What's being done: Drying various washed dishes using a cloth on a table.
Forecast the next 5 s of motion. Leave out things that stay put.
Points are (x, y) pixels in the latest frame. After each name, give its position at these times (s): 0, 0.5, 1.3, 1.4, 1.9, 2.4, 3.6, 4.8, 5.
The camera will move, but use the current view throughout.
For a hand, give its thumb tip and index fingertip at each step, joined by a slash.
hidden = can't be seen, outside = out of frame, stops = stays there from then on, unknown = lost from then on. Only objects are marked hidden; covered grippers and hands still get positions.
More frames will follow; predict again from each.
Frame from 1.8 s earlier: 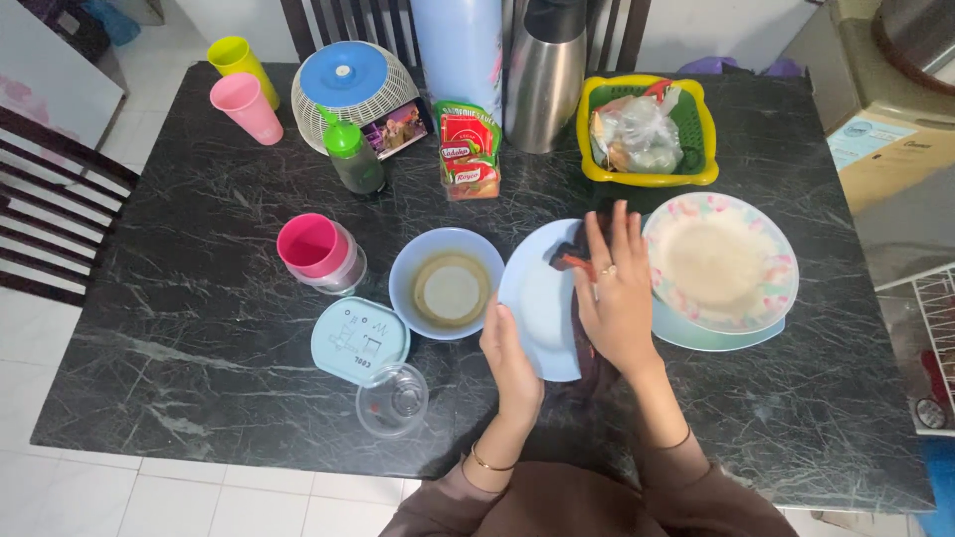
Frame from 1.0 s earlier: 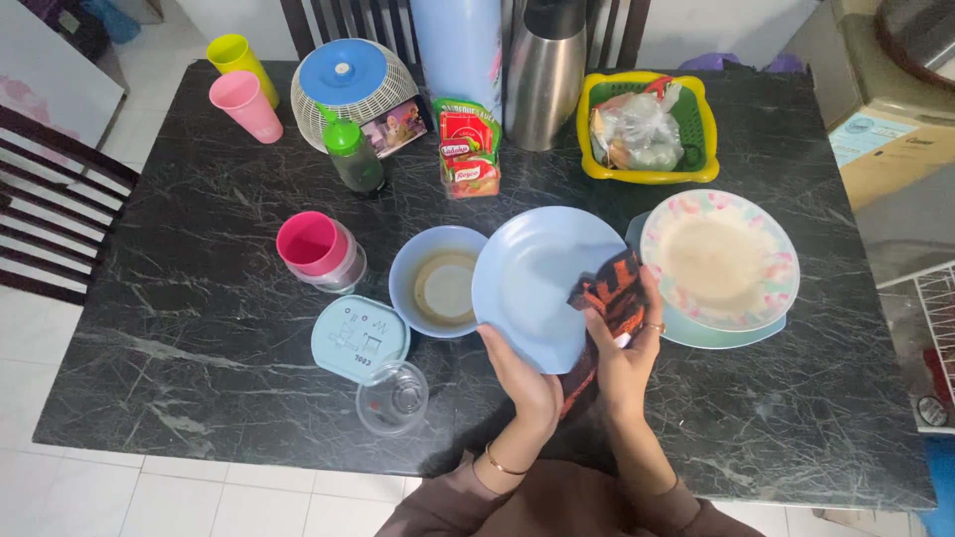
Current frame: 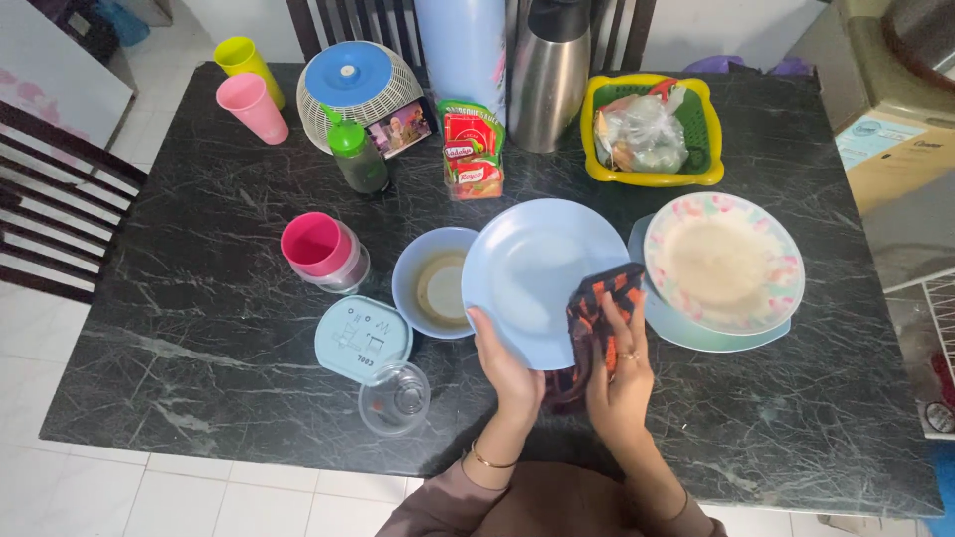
light blue plastic plate: (545, 283) (583, 294) (551, 291) (556, 288) (547, 285) (571, 286) (582, 297) (578, 293) (570, 302)
black and orange patterned cloth: (601, 316) (610, 315) (573, 305) (568, 327) (587, 302) (583, 327) (567, 322) (578, 295) (613, 280)
left hand: (470, 298)/(495, 289) (531, 306)/(544, 281) (488, 320)/(500, 288) (486, 313)/(514, 287) (481, 306)/(503, 285) (503, 307)/(546, 296) (490, 313)/(538, 276) (494, 314)/(531, 287) (489, 323)/(527, 295)
right hand: (608, 336)/(606, 296) (575, 321)/(550, 296) (549, 347)/(542, 315) (542, 368)/(529, 334) (578, 347)/(567, 312) (545, 371)/(524, 332) (535, 370)/(531, 312) (516, 340)/(504, 284) (538, 276)/(551, 219)

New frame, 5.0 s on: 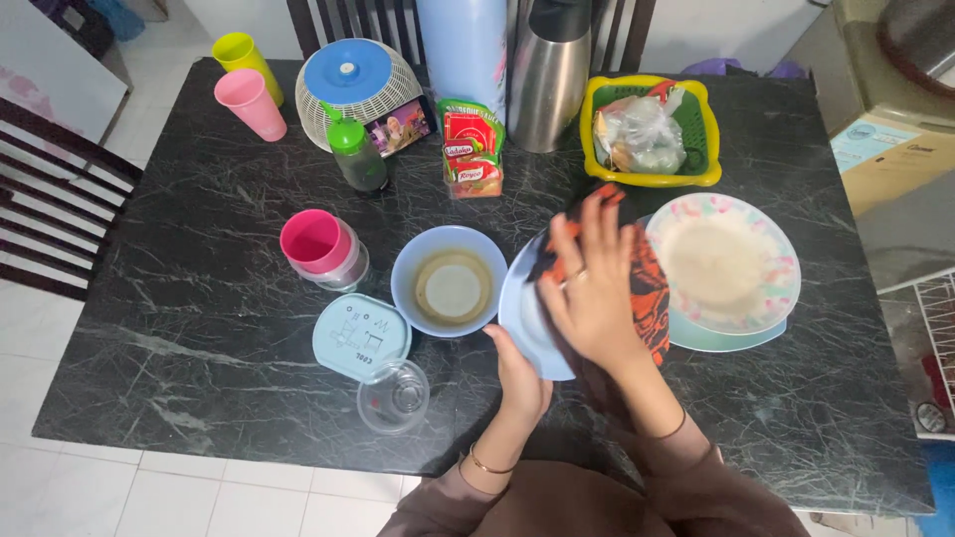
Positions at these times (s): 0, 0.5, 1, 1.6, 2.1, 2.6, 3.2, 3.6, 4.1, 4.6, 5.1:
light blue plastic plate: (570, 301) (554, 287) (543, 291) (535, 286) (531, 289) (562, 306) (567, 308) (556, 302) (591, 314) (581, 310) (574, 304)
black and orange patterned cloth: (615, 280) (563, 301) (578, 273) (558, 309) (556, 337) (596, 272) (589, 277) (570, 311) (604, 301) (595, 299) (565, 312)
left hand: (489, 323)/(527, 294) (467, 312)/(508, 277) (466, 305)/(505, 275) (443, 298)/(485, 278) (421, 290)/(484, 279) (474, 295)/(519, 277) (480, 296)/(525, 277) (469, 307)/(518, 273) (503, 309)/(545, 293) (494, 305)/(532, 282) (488, 303)/(519, 284)
right hand: (539, 276)/(553, 218) (511, 350)/(491, 301) (553, 292)/(561, 245) (533, 348)/(523, 310) (531, 379)/(520, 346) (563, 306)/(543, 278) (551, 314)/(561, 302) (567, 363)/(542, 336) (555, 298)/(531, 283) (550, 297)/(530, 273) (527, 327)/(524, 300)

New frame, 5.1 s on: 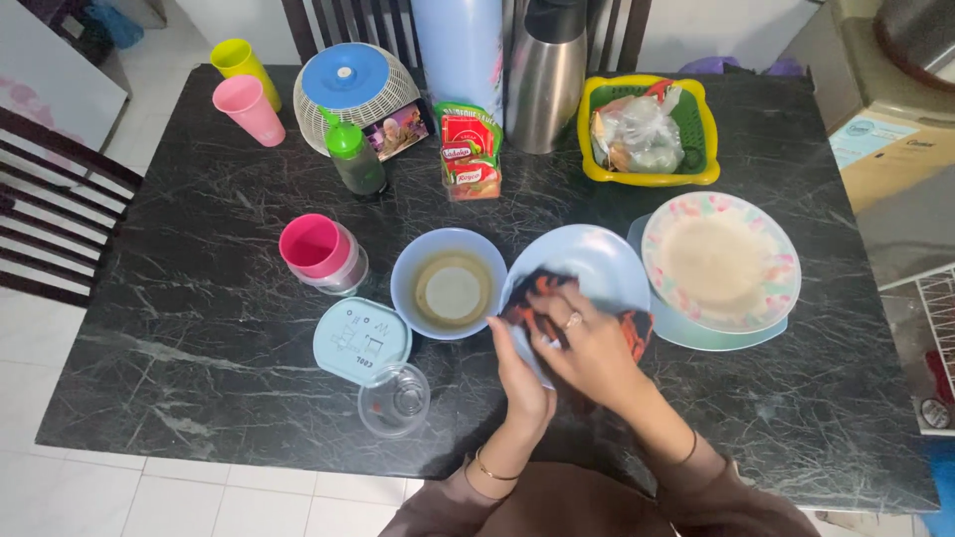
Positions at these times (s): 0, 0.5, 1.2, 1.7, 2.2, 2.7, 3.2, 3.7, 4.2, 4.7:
light blue plastic plate: (576, 307) (596, 312) (592, 317) (580, 312) (568, 309) (586, 312) (564, 298) (597, 307) (591, 315) (577, 314)
black and orange patterned cloth: (567, 316) (590, 325) (598, 308) (577, 309) (601, 291) (579, 315) (551, 339) (584, 320) (595, 305) (615, 293)
left hand: (490, 308)/(521, 288) (512, 315)/(541, 304) (505, 313)/(543, 292) (499, 313)/(532, 290) (487, 311)/(525, 289) (504, 320)/(536, 297) (459, 299)/(528, 293) (521, 299)/(540, 300) (519, 317)/(541, 286) (502, 312)/(537, 294)
right hand: (530, 331)/(526, 304) (524, 317)/(521, 297) (541, 294)/(535, 271) (540, 309)/(538, 288) (593, 254)/(598, 233) (557, 317)/(555, 298) (538, 365)/(529, 348) (529, 321)/(516, 301) (568, 269)/(569, 245) (608, 259)/(615, 235)

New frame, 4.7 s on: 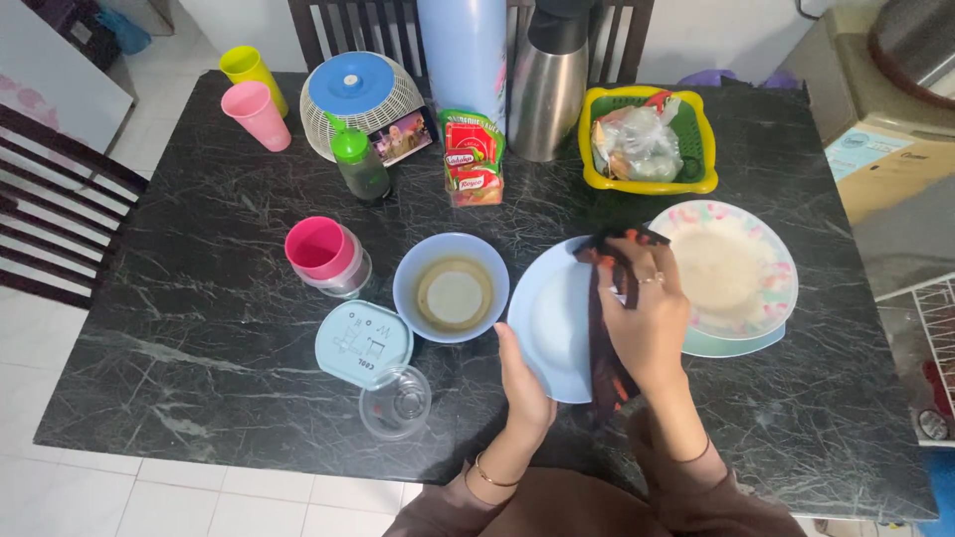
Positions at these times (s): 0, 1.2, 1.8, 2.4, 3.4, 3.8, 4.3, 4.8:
light blue plastic plate: (576, 319) (584, 314) (562, 308) (555, 305) (581, 315) (581, 314) (573, 308) (595, 313)
black and orange patterned cloth: (613, 298) (567, 337) (584, 354) (603, 328) (572, 361) (564, 370) (570, 365) (563, 332)
left hand: (501, 318)/(536, 300) (497, 329)/(535, 299) (484, 335)/(515, 296) (476, 326)/(498, 294) (497, 341)/(539, 308) (493, 339)/(547, 310) (497, 334)/(540, 306) (514, 346)/(540, 325)
right hand: (606, 265)/(613, 241) (555, 353)/(548, 324) (583, 371)/(577, 344) (593, 345)/(592, 318) (566, 380)/(554, 350) (557, 394)/(547, 375) (573, 387)/(552, 365) (551, 353)/(536, 324)

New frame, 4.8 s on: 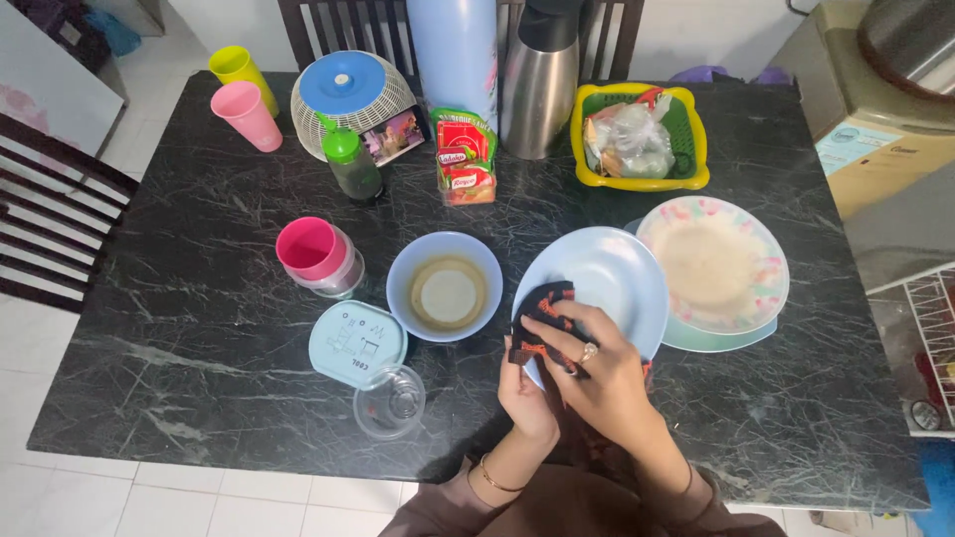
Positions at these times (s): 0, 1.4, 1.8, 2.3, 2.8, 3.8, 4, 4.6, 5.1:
light blue plastic plate: (589, 310) (595, 322) (579, 312) (569, 308) (569, 305) (580, 314) (583, 315) (564, 306) (561, 304)
black and orange patterned cloth: (557, 328) (590, 305) (558, 349) (590, 341) (551, 347) (566, 328) (583, 305) (592, 330) (564, 336)
left hand: (510, 345)/(534, 323) (523, 347)/(552, 314) (497, 337)/(546, 318) (490, 334)/(524, 293) (487, 328)/(535, 304) (502, 329)/(542, 294) (506, 331)/(545, 295) (485, 312)/(517, 285) (485, 313)/(517, 287)
right hand: (545, 349)/(530, 321) (581, 297)/(573, 265) (545, 373)/(525, 345) (592, 364)/(567, 340) (551, 373)/(529, 356) (565, 353)/(544, 330) (582, 328)/(564, 302) (593, 350)/(571, 333) (568, 365)/(536, 348)

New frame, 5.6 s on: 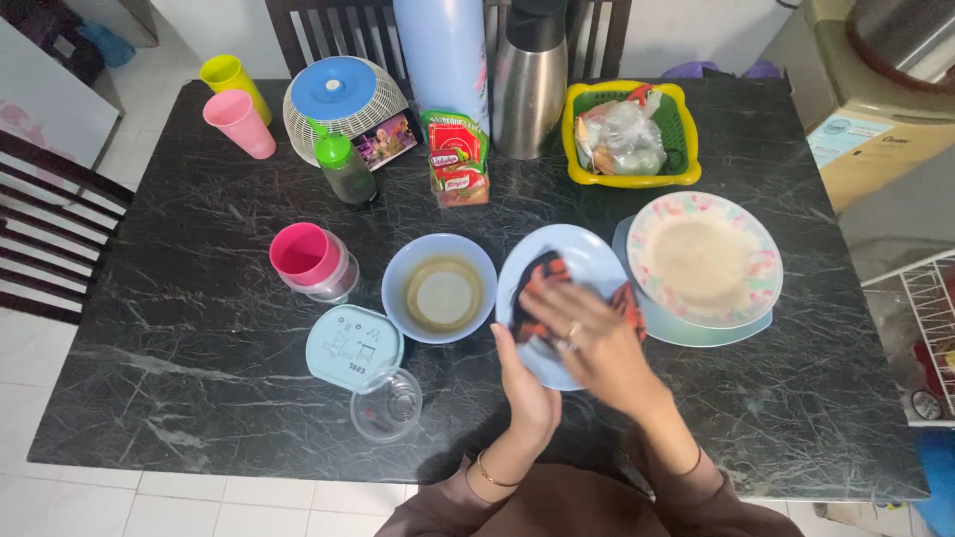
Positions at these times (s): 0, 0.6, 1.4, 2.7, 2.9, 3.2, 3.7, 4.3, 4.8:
light blue plastic plate: (564, 307) (575, 313) (565, 306) (574, 305) (564, 304) (576, 312) (561, 307) (538, 297) (529, 295)
black and orange patterned cloth: (564, 301) (584, 310) (577, 321) (587, 290) (566, 317) (623, 288) (578, 276) (570, 282) (567, 330)
left hand: (494, 315)/(525, 291) (510, 326)/(534, 301) (494, 317)/(507, 285) (519, 333)/(534, 287) (484, 333)/(518, 292) (525, 324)/(536, 287) (504, 336)/(516, 288) (476, 335)/(485, 296) (458, 328)/(482, 290)
right hand: (553, 333)/(519, 301) (555, 336)/(513, 309) (536, 371)/(517, 321) (536, 322)/(552, 252) (531, 382)/(512, 321) (549, 287)/(570, 225) (535, 308)/(547, 243) (561, 319)/(555, 274) (563, 374)/(545, 343)

